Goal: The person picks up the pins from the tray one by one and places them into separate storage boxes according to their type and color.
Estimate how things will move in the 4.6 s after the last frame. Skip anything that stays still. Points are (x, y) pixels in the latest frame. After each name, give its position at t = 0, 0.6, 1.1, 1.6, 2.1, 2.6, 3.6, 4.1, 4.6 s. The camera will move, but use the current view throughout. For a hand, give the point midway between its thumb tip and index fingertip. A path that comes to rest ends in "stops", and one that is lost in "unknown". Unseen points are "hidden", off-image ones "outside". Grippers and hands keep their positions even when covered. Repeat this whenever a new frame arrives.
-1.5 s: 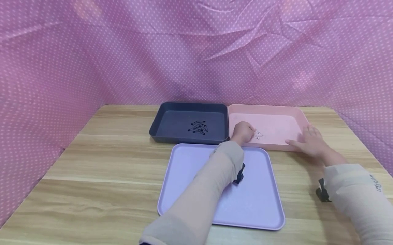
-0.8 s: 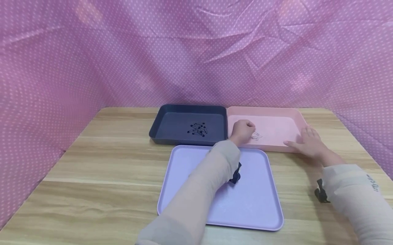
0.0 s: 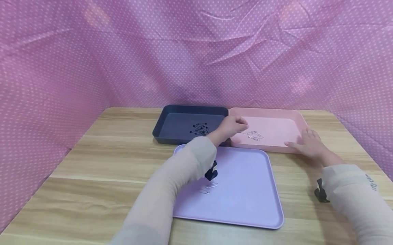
silver safety pin: hidden (212, 171) (212, 171) (212, 171) (214, 169) (216, 169) (236, 139) (249, 132) (252, 131)
left hand: (245, 126) (233, 140) (219, 154) (212, 166) (210, 169) (208, 169) (232, 139) (243, 133) (246, 132)

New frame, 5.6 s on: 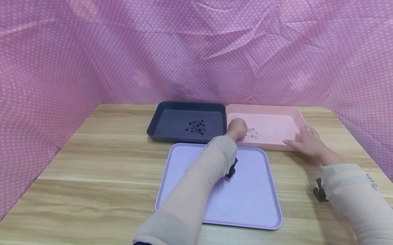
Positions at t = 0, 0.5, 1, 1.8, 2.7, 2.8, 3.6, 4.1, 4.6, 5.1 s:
silver safety pin: (209, 186) (209, 186) (209, 186) (209, 186) (209, 186) (209, 186) (210, 188) (211, 187) (223, 164) (237, 138)
left hand: (242, 129) (245, 127) (239, 129) (221, 148) (208, 182) (207, 183) (202, 187) (203, 184) (216, 164) (233, 136)

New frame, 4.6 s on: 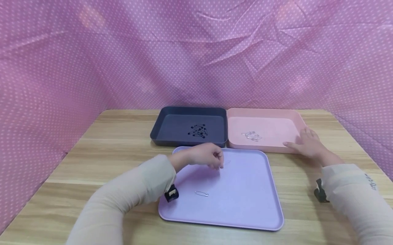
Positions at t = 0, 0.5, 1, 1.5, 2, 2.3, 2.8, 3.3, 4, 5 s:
silver safety pin: (225, 164) (238, 139) (246, 128) (247, 127) (246, 130) stops
left hand: (218, 165) (233, 137) (243, 128) (243, 128) (240, 129) (239, 129) (241, 129) (244, 126) (233, 131) (210, 156)

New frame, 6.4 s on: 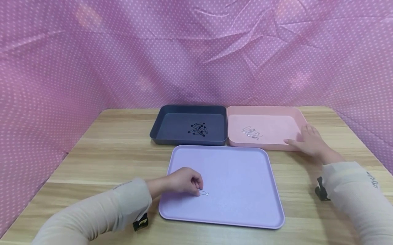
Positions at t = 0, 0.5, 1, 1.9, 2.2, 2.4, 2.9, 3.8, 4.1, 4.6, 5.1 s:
silver safety pin: (203, 193) (203, 194) (212, 173) (244, 136) (250, 130) (253, 128) (257, 129) stops
left hand: (197, 192) (196, 193) (204, 172) (237, 136) (244, 130) (246, 128) (251, 129) (252, 131) (252, 130) (250, 127) (236, 126)

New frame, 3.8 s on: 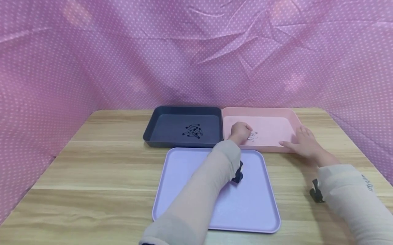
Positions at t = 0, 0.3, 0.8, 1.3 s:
left hand: (247, 132) (247, 131) (246, 128) (231, 128)

